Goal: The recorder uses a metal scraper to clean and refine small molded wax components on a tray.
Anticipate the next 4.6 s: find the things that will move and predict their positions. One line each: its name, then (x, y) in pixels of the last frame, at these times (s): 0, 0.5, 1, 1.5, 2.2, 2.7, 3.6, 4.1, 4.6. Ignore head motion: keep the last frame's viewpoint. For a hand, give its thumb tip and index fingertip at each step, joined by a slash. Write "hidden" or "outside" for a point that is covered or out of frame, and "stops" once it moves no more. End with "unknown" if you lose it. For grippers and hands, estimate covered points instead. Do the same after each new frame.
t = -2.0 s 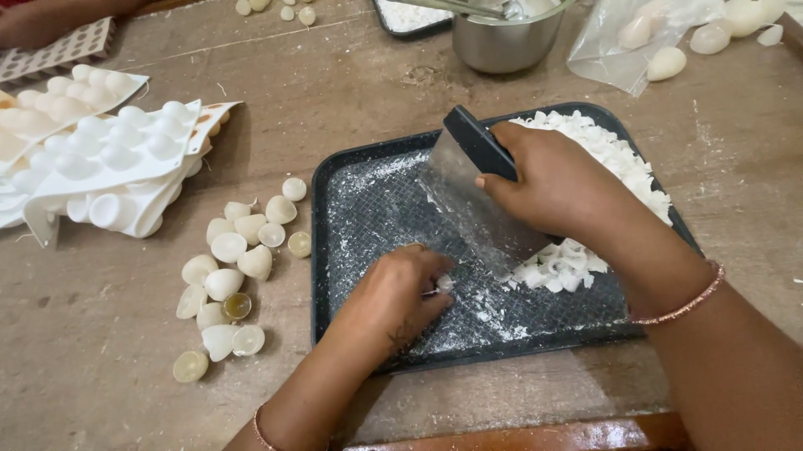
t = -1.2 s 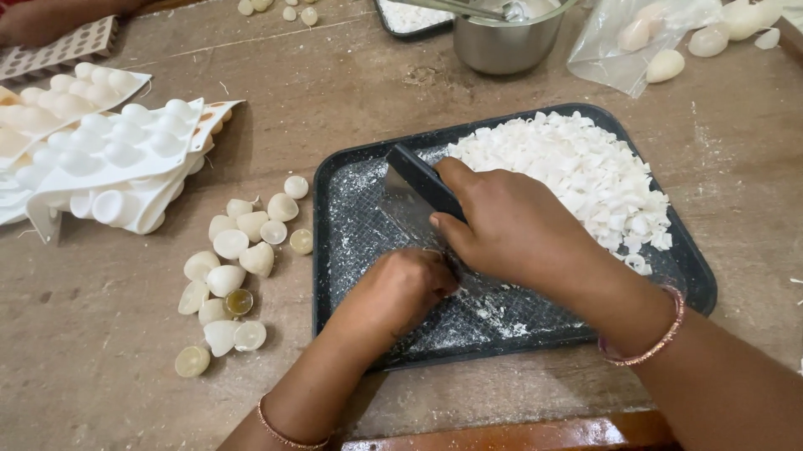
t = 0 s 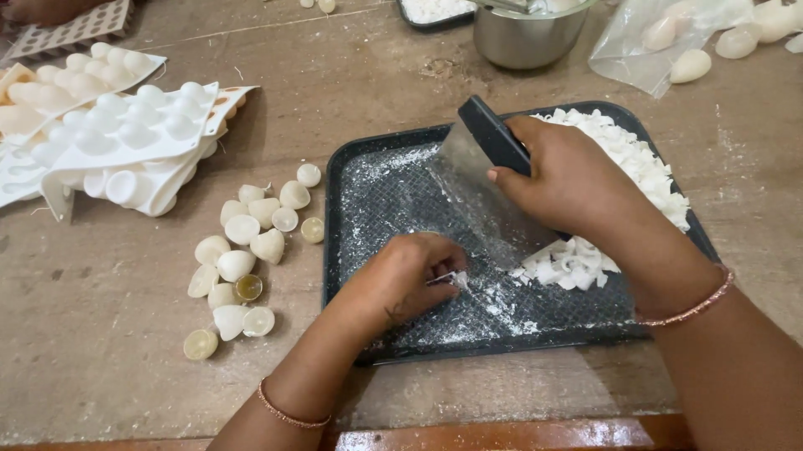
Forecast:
metal scraper with black handle: (492, 188) (447, 202) (438, 201) (412, 203) (457, 202) (431, 200) (493, 208) (486, 198) (469, 204)
white wax-coated wick: (449, 277) (462, 274) hidden hidden (448, 298) (453, 293) (462, 284) (457, 280) (463, 270)
left hand: (455, 292)/(459, 267) (447, 281)/(458, 275) (451, 285)/(460, 284) (454, 283)/(455, 289) (462, 284)/(464, 279) (455, 288)/(459, 285) (460, 298)/(448, 287) (454, 289)/(463, 270) (460, 272)/(461, 270)
right hand: (492, 179)/(504, 147) (458, 208)/(462, 168) (452, 221)/(454, 173) (430, 227)/(437, 202) (458, 196)/(479, 179) (443, 217)/(455, 185) (491, 194)/(505, 177) (479, 188)/(492, 156) (470, 198)/(483, 173)

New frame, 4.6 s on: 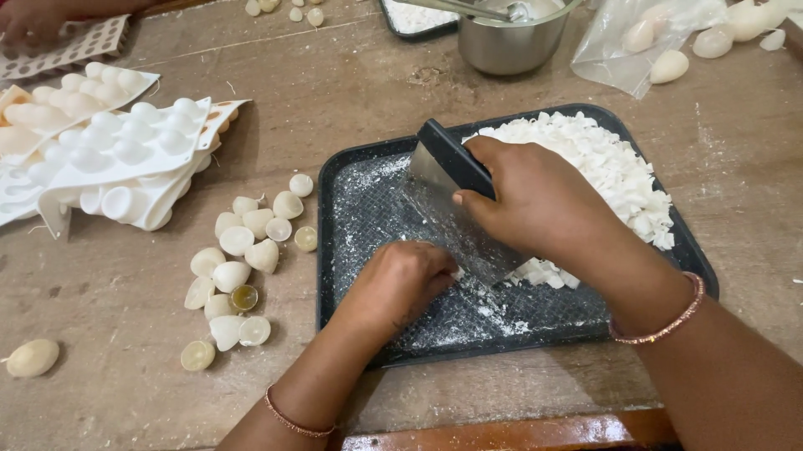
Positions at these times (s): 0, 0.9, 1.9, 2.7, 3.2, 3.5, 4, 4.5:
metal scraper with black handle: (459, 207) (415, 202) (443, 217) (405, 202) (472, 218) (492, 207) (448, 217) (466, 224)
white wax-coated wick: (457, 273) hidden hidden hidden (453, 275) (444, 272) (446, 278) (433, 267)
left hand: (453, 274)/(454, 273) (455, 275)/(447, 279) (450, 280)/(451, 271) (450, 279)/(448, 275) (444, 275)/(449, 267) (429, 271)/(432, 270) (432, 274)/(429, 276) (412, 262)/(408, 268)
right hand: (460, 201)/(473, 176) (432, 229)/(438, 185) (445, 216)/(454, 190) (420, 223)/(426, 193) (473, 199)/(483, 172) (488, 192)/(501, 168) (454, 211)/(472, 188) (475, 212)/(490, 188)

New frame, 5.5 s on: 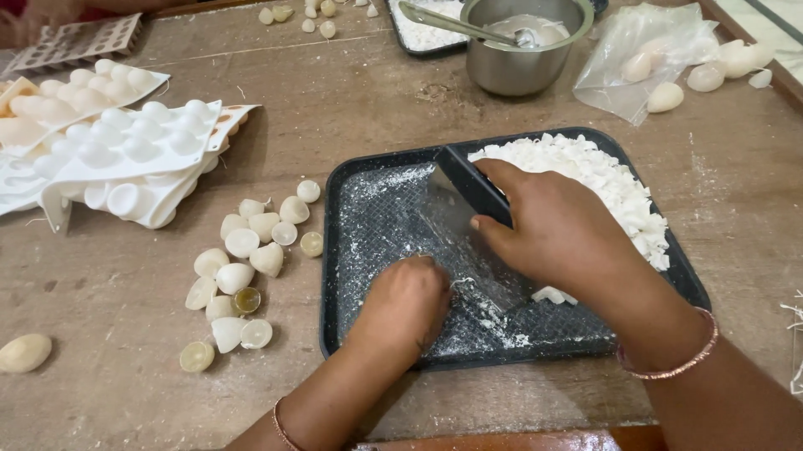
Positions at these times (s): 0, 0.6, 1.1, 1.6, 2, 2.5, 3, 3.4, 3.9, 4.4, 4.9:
metal scraper with black handle: (474, 232) (442, 229) (444, 229) (452, 219) (419, 264) (407, 276) (425, 260) (422, 277) (406, 287) (408, 279) (433, 250)
white wax-coated wick: (459, 282) (441, 267) (431, 255) (422, 243) (394, 298) (393, 297) (391, 297) (389, 297) (388, 297) (387, 298) (397, 270)
left hand: (431, 296)/(433, 299) (416, 271)/(415, 271) (403, 236)/(400, 236) (389, 261)/(400, 258) (400, 266)/(397, 256) (391, 279)/(392, 267) (391, 270)/(393, 271) (394, 272)/(392, 262) (381, 273)/(389, 269) (392, 289)/(384, 273) (371, 291)/(367, 299)
right hand: (475, 227)/(481, 172) (458, 262)/(454, 219) (465, 256)/(468, 234) (464, 242)/(460, 202) (458, 275)/(431, 252) (456, 300)/(422, 272) (444, 283)/(432, 245) (455, 290)/(424, 260) (464, 303)/(424, 276) (449, 305)/(416, 271) (452, 276)/(442, 241)

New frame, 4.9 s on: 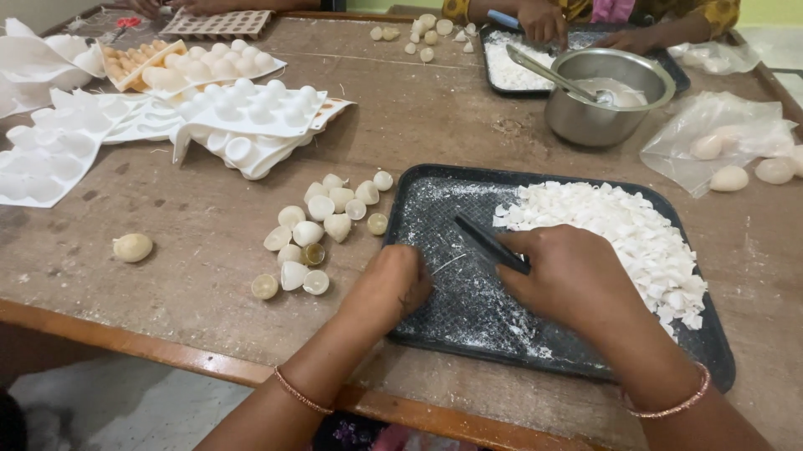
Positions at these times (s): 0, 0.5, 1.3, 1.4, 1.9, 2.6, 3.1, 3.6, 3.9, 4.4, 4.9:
metal scraper with black handle: (492, 248) (457, 295) (476, 270) (503, 255) (564, 260) (551, 259) stops
white wax-coated wick: (447, 263) (440, 268) (422, 295) (427, 298) (522, 215) (530, 221) (531, 228) (530, 228) (534, 218) (521, 219) (514, 217)
left hand: (419, 275)/(413, 281) (401, 283)/(415, 275) (392, 291)/(398, 295) (402, 293)/(402, 296) (523, 221)/(522, 230) (511, 230)/(516, 223) (529, 232)/(527, 236) (521, 232)/(516, 236) (511, 226)/(509, 227) (502, 224)/(500, 225) (493, 217)/(491, 221)
right hand: (502, 275)/(498, 244) (488, 320)/(463, 288) (498, 296)/(485, 274) (517, 277)/(511, 247) (582, 229)/(604, 206) (551, 224)/(549, 217) (537, 232)/(538, 224) (544, 230)/(544, 224) (559, 222)/(565, 212) (540, 215)/(543, 195) (535, 220)/(538, 215)

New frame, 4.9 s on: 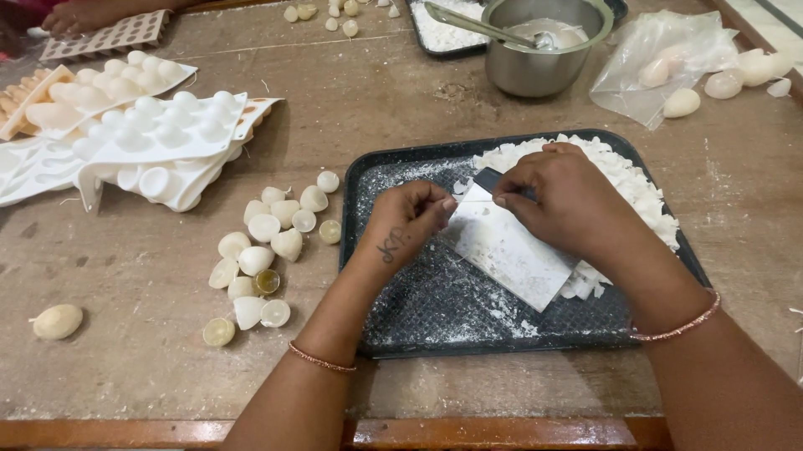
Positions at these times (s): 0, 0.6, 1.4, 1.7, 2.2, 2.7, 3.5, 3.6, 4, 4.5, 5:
white wax-coated wick: (474, 200) (503, 189) (490, 211) (490, 213) (486, 205) (484, 206) (520, 182) (504, 186) (492, 205) (483, 208) (491, 205)
left hand: (452, 205)/(451, 209) (382, 170)/(387, 178) (480, 216)/(482, 212) (479, 221)/(473, 220) (457, 208)/(452, 213) (448, 210)/(444, 217) (445, 205)/(436, 208) (447, 200)/(441, 200) (485, 217)/(485, 212) (481, 214)/(477, 212) (479, 211)/(475, 216)
right hand: (497, 201)/(499, 194) (524, 192)/(524, 184) (498, 216)/(498, 206) (504, 216)/(502, 208) (522, 208)/(517, 200) (524, 208)/(519, 197) (545, 185)/(548, 177) (540, 189)/(539, 181) (499, 206)/(499, 196) (487, 212)/(490, 207) (502, 202)/(510, 198)

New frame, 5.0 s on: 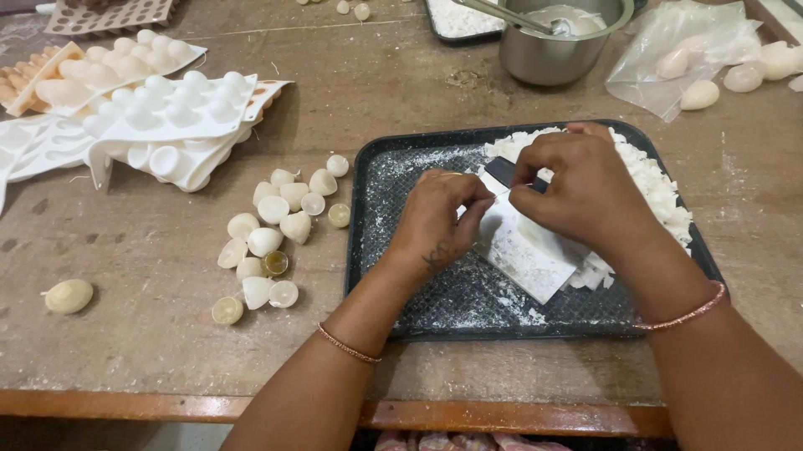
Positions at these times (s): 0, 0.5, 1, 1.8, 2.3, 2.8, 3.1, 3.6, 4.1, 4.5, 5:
metal scraper with black handle: (527, 238) (527, 238) (527, 238) (527, 238) (527, 238) (527, 238) (527, 238) (523, 232) (519, 220) (522, 162) (519, 151)
white wax-coated wick: (502, 193) (489, 180) (485, 190) (501, 175) (741, 107) outside (797, 307) hidden hidden hidden hidden
left hand: (490, 200)/(485, 204) (466, 194)/(464, 198) (489, 206)/(480, 193) (468, 192)/(466, 196) (468, 206)/(458, 208) (470, 202)/(462, 203) (466, 203)/(467, 197) (462, 203)/(470, 201) (463, 198)/(463, 188) (303, 200)/(273, 189) (311, 236)/(284, 220)
right hand: (514, 190)/(522, 187) (516, 157)/(525, 161) (489, 194)/(493, 194) (527, 165)/(529, 166) outside/(796, 142) outside outside (533, 225)/(565, 206) (535, 229)/(563, 210) (540, 182)/(568, 168) (528, 165)/(555, 157)

